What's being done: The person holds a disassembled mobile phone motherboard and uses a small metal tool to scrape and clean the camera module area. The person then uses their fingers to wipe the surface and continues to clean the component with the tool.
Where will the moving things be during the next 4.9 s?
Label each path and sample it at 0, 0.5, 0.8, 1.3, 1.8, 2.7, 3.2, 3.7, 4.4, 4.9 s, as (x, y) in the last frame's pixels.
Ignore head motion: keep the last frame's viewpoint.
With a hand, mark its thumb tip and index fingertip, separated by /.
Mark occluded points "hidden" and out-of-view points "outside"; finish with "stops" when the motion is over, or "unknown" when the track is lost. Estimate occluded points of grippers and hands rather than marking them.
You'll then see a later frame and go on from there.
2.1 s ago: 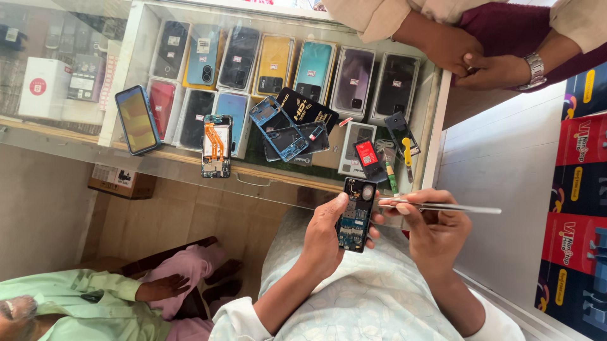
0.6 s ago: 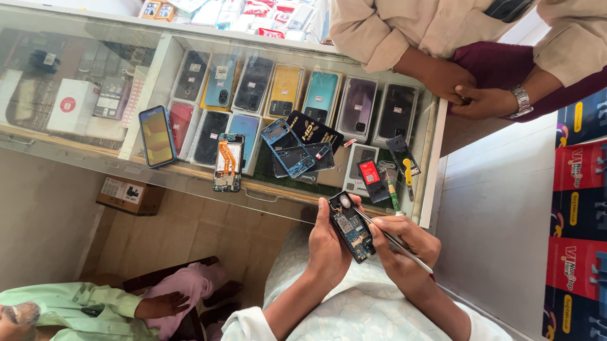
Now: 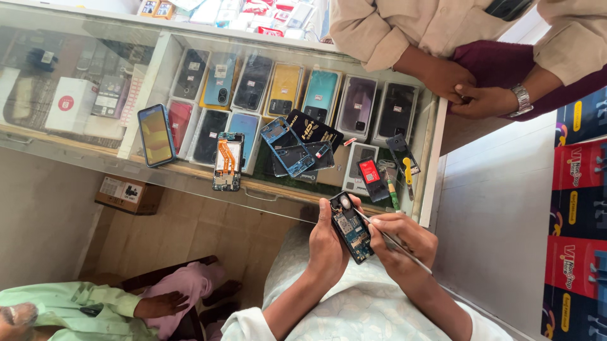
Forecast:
opened black phone with exposed motherboard: (352, 227) (353, 231) (354, 230) (354, 230) (354, 231) (335, 229) (338, 224) (339, 210) stops
long metal tweezers: (394, 242) (396, 244) (396, 247) (390, 249) (393, 245) (400, 186) stops
small green screwdriver: (392, 191) (392, 191) (392, 191) (392, 191) (392, 191) (392, 191) (393, 185) (381, 213) (379, 210) (379, 207)
left hand: (319, 201)/(354, 203) (324, 198)/(358, 209) (324, 198)/(359, 207) (327, 199)/(359, 210) (327, 199)/(361, 210) (316, 198)/(350, 211) (318, 196)/(350, 207) (328, 178)/(348, 201) (331, 177)/(350, 201) (334, 177)/(353, 202)
right hand: (372, 229)/(376, 222) (373, 230)/(377, 226) (373, 232)/(379, 228) (368, 236)/(373, 229) (372, 232)/(378, 227) (391, 199)/(408, 203) (390, 186)/(398, 187) (383, 217)/(385, 209) (371, 213)/(375, 208) (374, 212)/(373, 204)

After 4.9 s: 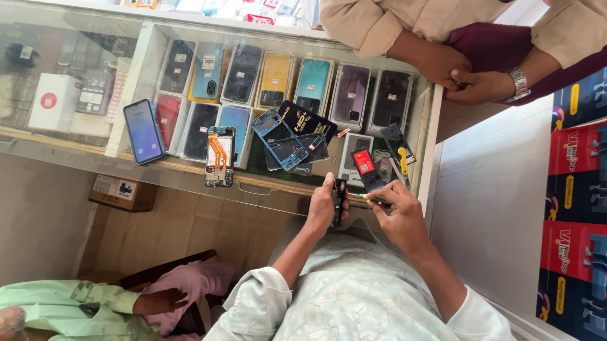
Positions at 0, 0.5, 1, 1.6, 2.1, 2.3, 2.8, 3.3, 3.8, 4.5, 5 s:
opened black phone with exposed motherboard: (339, 202) (339, 202) (341, 201) (343, 199) (347, 196) (345, 194) (346, 198) (344, 200) (339, 201) (377, 179) (373, 184)
small green screwdriver: (375, 199) (375, 200) (374, 201) (374, 199) (374, 200) (372, 201) (377, 199) (377, 200) (380, 201) (419, 191) (393, 185)
left hand: (329, 169)/(348, 193) (330, 169)/(349, 193) (333, 171)/(349, 197) (335, 170)/(350, 197) (339, 169)/(352, 197) (336, 168)/(351, 195) (338, 171)/(352, 198) (336, 170)/(351, 198) (332, 166)/(352, 193) (397, 186)/(374, 160) (389, 197)/(371, 143)
right hand: (370, 203)/(369, 195) (369, 202)/(371, 196) (364, 202)/(372, 200) (365, 199)/(374, 194) (368, 200)/(376, 195) (367, 199)/(375, 197) (374, 196)/(378, 183) (369, 200)/(373, 188) (373, 206)/(379, 194) (409, 186)/(412, 181) (382, 185)/(387, 179)

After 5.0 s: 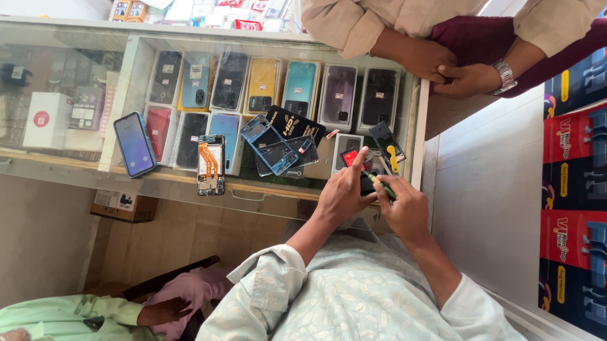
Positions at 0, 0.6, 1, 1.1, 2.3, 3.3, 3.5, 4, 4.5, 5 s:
opened black phone with exposed motherboard: (366, 183) (336, 196) (332, 204) (332, 205) (338, 213) (342, 222) (342, 223) (344, 223) stops
long metal tweezers: (388, 171) (388, 171) (387, 173) (388, 173) (404, 208) (395, 214) (400, 203) (388, 226) (403, 204) (382, 225)
small green screwdriver: (381, 185) (386, 176) (368, 181) stops
left hand: (384, 195)/(362, 143) (322, 167)/(349, 173) (309, 176)/(346, 180) (308, 177)/(347, 181) (308, 182)/(348, 187) (320, 191)/(356, 194) (320, 188)/(360, 190) (322, 189)/(362, 187) (320, 186)/(363, 190) (324, 189)/(365, 192)
right hand: (375, 183)/(380, 177) (386, 179)/(388, 162) (388, 176)/(391, 168) (389, 177)/(393, 168) (395, 206)/(397, 204) (372, 205)/(372, 202) (379, 198)/(378, 198) (365, 213)/(369, 208) (382, 197)/(381, 196) (362, 216)/(361, 212)

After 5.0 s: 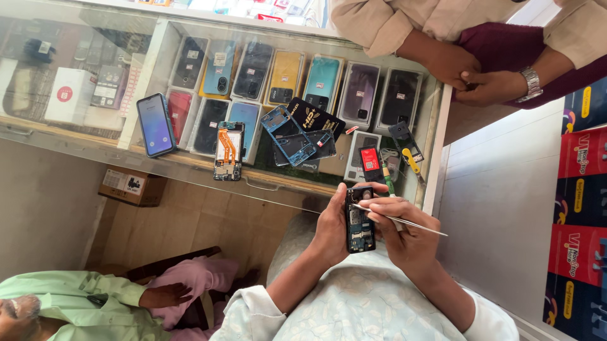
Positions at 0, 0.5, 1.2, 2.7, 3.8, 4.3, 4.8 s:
long metal tweezers: (400, 220) (397, 225) (397, 211) (401, 216) (410, 207) (408, 186) (404, 202)
left hand: (339, 184)/(380, 190) (342, 185)/(376, 188) (347, 187)/(373, 193) (348, 186)/(381, 184) (347, 185)/(384, 191) (350, 190)/(381, 198) (348, 185)/(381, 198)
right hand: (376, 212)/(375, 208) (369, 214)/(368, 209) (370, 209)/(366, 202) (374, 212)/(373, 207) (387, 200)/(386, 196) (385, 189)/(388, 189) (382, 197)/(385, 191)

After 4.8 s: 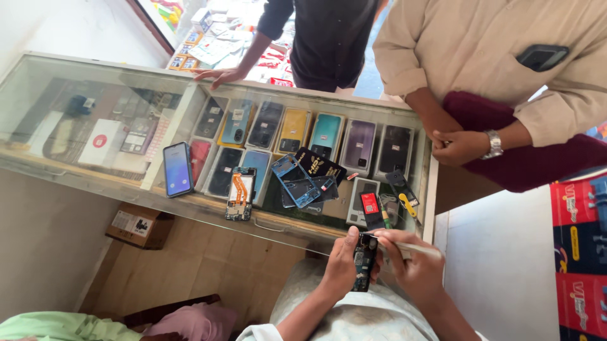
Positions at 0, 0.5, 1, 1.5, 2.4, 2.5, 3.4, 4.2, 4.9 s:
opened black phone with exposed motherboard: (364, 262) (367, 260) (361, 265) (360, 267) (361, 269) (362, 270) (361, 268) (344, 251) (347, 256)
long metal tweezers: (403, 244) (406, 242) (406, 243) (411, 240) (409, 255) (412, 246) (420, 246) (418, 253) (408, 266)
left hand: (350, 227)/(381, 241) (354, 226)/(377, 252) (349, 228)/(376, 258) (349, 228)/(375, 263) (349, 231)/(377, 263) (349, 231)/(378, 264) (347, 227)/(379, 253) (315, 217)/(354, 217) (321, 223)/(360, 222)
right hand: (382, 239)/(385, 233) (383, 237)/(385, 230) (385, 238)/(387, 238) (387, 237)/(389, 239) (385, 247)/(385, 245) (389, 243)/(390, 243) (398, 244)/(399, 244) (401, 253)/(399, 252) (382, 265)/(383, 261)

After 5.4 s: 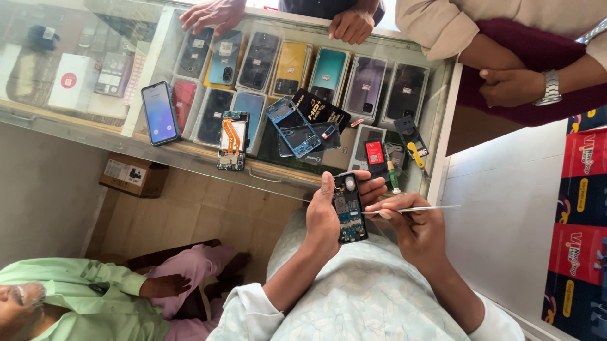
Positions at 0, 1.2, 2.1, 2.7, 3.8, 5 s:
opened black phone with exposed motherboard: (348, 208) (345, 202) (342, 194) (341, 197) (342, 195) (338, 177)
long metal tweezers: (412, 209) (398, 243) (402, 211) (413, 226) (421, 210) (389, 219)
left hand: (321, 173)/(365, 175) (317, 180)/(351, 175) (310, 171)/(340, 164) (306, 167)/(339, 163) (304, 162)/(343, 159) (303, 150)/(339, 145)
right hand: (387, 209)/(388, 209) (362, 231)/(366, 226) (389, 210)/(386, 209) (388, 223)/(388, 219) (395, 209)/(395, 208) (363, 216)/(367, 211)

